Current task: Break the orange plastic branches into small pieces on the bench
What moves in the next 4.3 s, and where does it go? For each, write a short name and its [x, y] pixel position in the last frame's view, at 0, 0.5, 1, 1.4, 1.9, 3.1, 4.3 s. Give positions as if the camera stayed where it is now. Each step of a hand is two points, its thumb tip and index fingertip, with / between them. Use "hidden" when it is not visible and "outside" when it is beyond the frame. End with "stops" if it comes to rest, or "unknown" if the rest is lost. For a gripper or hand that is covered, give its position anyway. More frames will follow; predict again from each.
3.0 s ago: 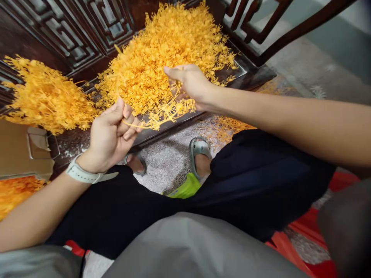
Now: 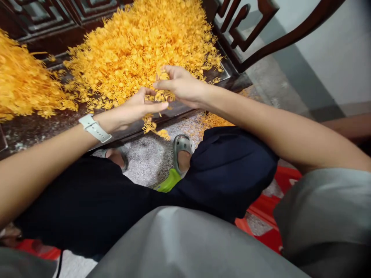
orange plastic branch: [155, 116] [152, 112] [133, 123] [117, 134] [115, 124] [129, 128] [121, 127]
left hand: [167, 98]/[159, 97] [153, 111]/[149, 111] unknown
right hand: [148, 87]/[160, 82] [159, 80]/[178, 79] [177, 93]/[186, 90] [154, 29]/[166, 40] [121, 76]/[131, 78] [144, 54]/[151, 61] [150, 72]/[153, 86]

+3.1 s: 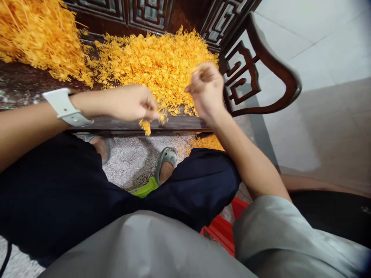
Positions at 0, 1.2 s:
left hand: [160, 123]/[150, 126] [156, 101]/[150, 104]
right hand: [186, 75]/[184, 80] [183, 88]/[175, 97]

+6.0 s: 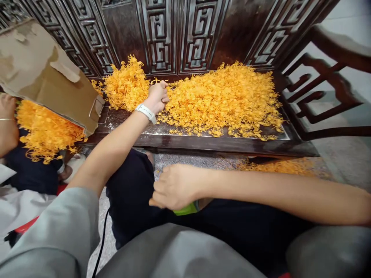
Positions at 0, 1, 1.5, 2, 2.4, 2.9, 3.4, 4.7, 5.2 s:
orange plastic branch: hidden [180, 99] [162, 87] [166, 87] [164, 73] [156, 80] [143, 63] hidden hidden
right hand: [151, 193]/[166, 185] [183, 105]/[178, 99] [176, 121]/[169, 122] [192, 106]/[190, 99] [184, 106]/[195, 115] [170, 121]/[184, 130] [160, 207]/[179, 197] unknown

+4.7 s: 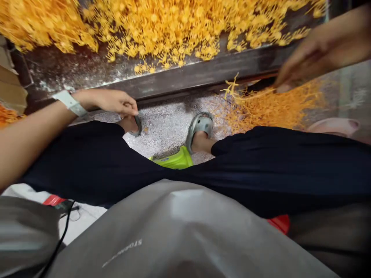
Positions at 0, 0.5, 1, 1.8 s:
left hand: [141, 113]/[134, 115] [154, 133]/[154, 128] [184, 107]/[192, 110] [197, 52]/[198, 30]

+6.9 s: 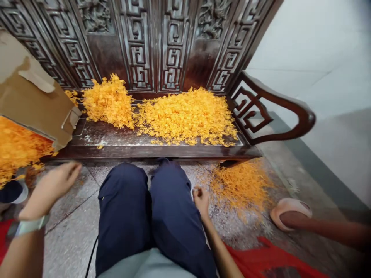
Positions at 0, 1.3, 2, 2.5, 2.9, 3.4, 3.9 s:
orange plastic branch: hidden [103, 80] [170, 127] [166, 133] [158, 132] [158, 133] [158, 137]
left hand: [86, 170]/[84, 172] [82, 69]/[90, 81] [161, 125]/[156, 131] [166, 130]/[158, 129] [151, 120]/[150, 124] [157, 126]/[153, 133] [158, 127]/[151, 129]
right hand: [195, 176]/[196, 178] [123, 106]/[127, 103] [184, 124]/[188, 125] [176, 129]/[176, 129] [174, 128]/[168, 131] [163, 134]/[168, 127] [170, 128]/[161, 134]

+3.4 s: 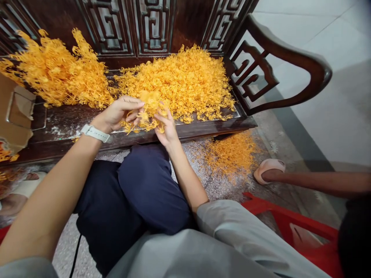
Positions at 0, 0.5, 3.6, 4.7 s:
orange plastic branch: [147, 114] [148, 120] [124, 101] [138, 125]
left hand: [146, 105]/[141, 115] [146, 105]/[137, 111] [130, 95]/[127, 105] [141, 121]/[131, 126]
right hand: [154, 115]/[159, 104] [162, 106]/[151, 115] [165, 58]/[158, 58] [194, 186]/[200, 196]

